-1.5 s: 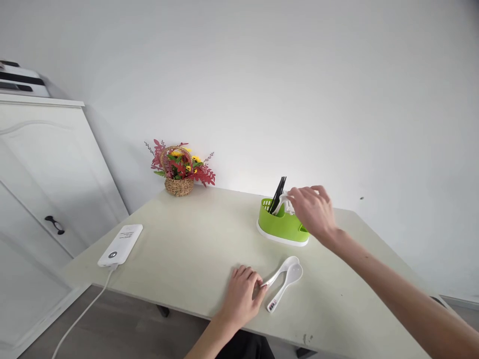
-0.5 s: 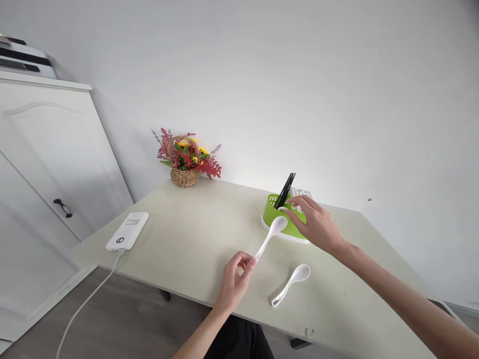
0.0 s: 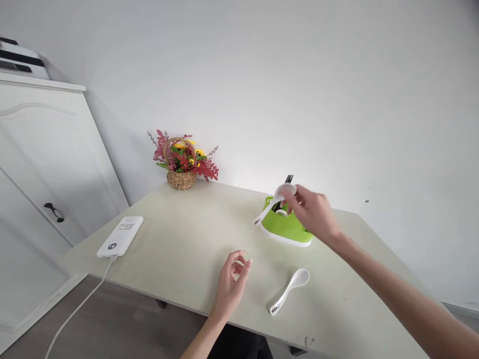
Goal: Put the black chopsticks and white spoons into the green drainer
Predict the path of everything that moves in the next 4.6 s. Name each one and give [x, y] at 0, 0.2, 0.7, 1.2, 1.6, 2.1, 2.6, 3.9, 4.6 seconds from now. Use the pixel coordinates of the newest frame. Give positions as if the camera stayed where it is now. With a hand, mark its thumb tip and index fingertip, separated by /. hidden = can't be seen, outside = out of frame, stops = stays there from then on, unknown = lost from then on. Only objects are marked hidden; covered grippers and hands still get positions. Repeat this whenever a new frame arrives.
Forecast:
white spoon: [273, 202] [284, 187] [270, 205] [277, 207] stops
white spoon: [290, 289] [290, 289] [290, 289] [290, 289] [292, 296] [296, 295] [292, 269] [265, 195] [267, 197]
left hand: [250, 260]/[248, 257] [251, 262]/[250, 264] [256, 267]/[255, 275] [258, 268]/[257, 276] [261, 271]/[260, 280] [261, 272]/[261, 281] stops
right hand: [283, 193]/[286, 204] [292, 179]/[293, 184] [274, 206]/[274, 210] [301, 238]/[293, 234] [292, 273]/[295, 274] [306, 266]/[307, 262] [304, 243]/[303, 251] [265, 197]/[263, 193] [276, 186]/[277, 189]

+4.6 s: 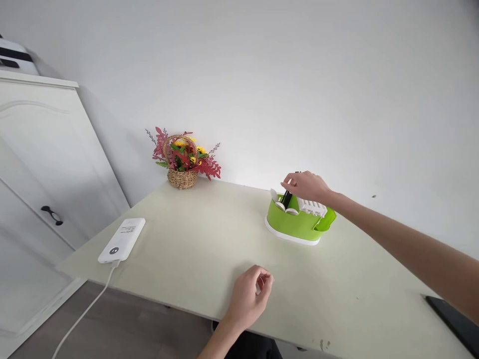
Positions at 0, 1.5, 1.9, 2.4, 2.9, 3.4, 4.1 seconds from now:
green drainer: [298, 221] [298, 221] [298, 221] [298, 221] [307, 221] [333, 217] [342, 216]
white spoon: [275, 195] [284, 196] [280, 195] [285, 197] [328, 195] stops
right hand: [283, 184]/[285, 187] [286, 189]/[284, 185] [275, 194]/[276, 190] [293, 196]/[284, 192] [311, 198]/[306, 191] [343, 193]/[341, 195] [308, 261]/[307, 247]

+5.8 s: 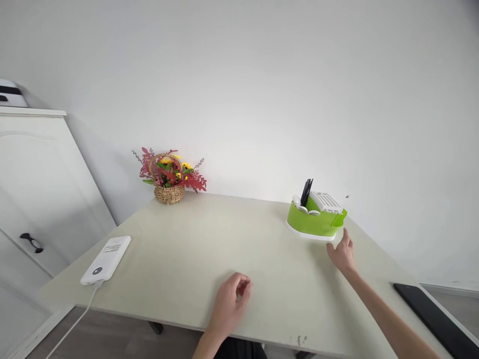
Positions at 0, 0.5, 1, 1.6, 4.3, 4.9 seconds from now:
green drainer: [316, 218] [311, 222] [278, 226] [264, 242] [267, 238] [267, 238]
bunch of black chopsticks: [306, 192] [306, 192] [306, 192] [306, 192] hidden [166, 267]
right hand: [327, 241]/[344, 229] [312, 250]/[322, 232] [283, 259]/[291, 238] [279, 281]/[285, 252] [302, 288]/[293, 286] [300, 289]/[293, 289]

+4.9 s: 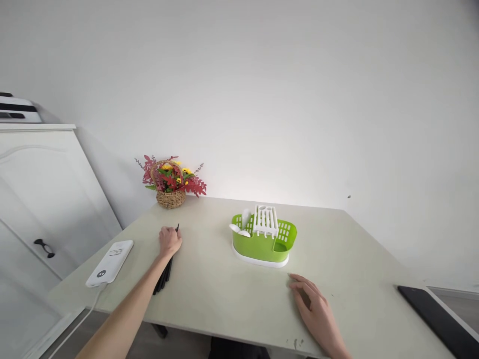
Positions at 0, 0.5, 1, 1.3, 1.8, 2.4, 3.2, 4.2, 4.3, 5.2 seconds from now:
bunch of black chopsticks: [165, 269] [179, 249] stops
white spoon: [245, 233] [245, 233] hidden hidden hidden hidden [247, 225] [202, 236] [199, 244] [203, 263]
white spoon: [235, 228] [235, 228] hidden hidden hidden hidden [239, 221] [197, 243] [192, 253] [190, 263]
white spoon: [245, 217] [245, 217] [245, 217] [243, 218] [240, 220] [245, 219] [242, 211] [201, 227] [199, 235] [200, 253]
left hand: [179, 232]/[177, 232] [210, 218]/[211, 213] [253, 241]/[256, 206] [255, 238]/[256, 215] [257, 237]/[250, 231] [257, 239]/[250, 233] [248, 202]/[237, 208] [210, 217]/[197, 225] [209, 228]/[196, 233] [213, 244]/[198, 246]

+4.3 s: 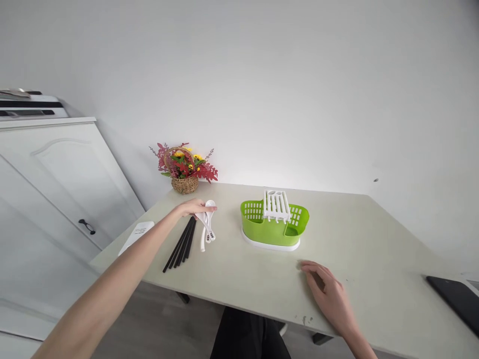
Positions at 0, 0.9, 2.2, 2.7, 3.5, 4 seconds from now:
green drainer: [273, 225] [273, 225] [273, 225] [274, 226] [253, 204] [224, 195]
white spoon: [207, 224] [212, 242] [209, 234] stops
white spoon: [210, 217] [212, 234] stops
left hand: [219, 210]/[207, 216] [223, 226]/[210, 227] [219, 202]/[221, 198] [289, 210]/[285, 193] [256, 193]/[256, 184] [220, 182]/[220, 174]

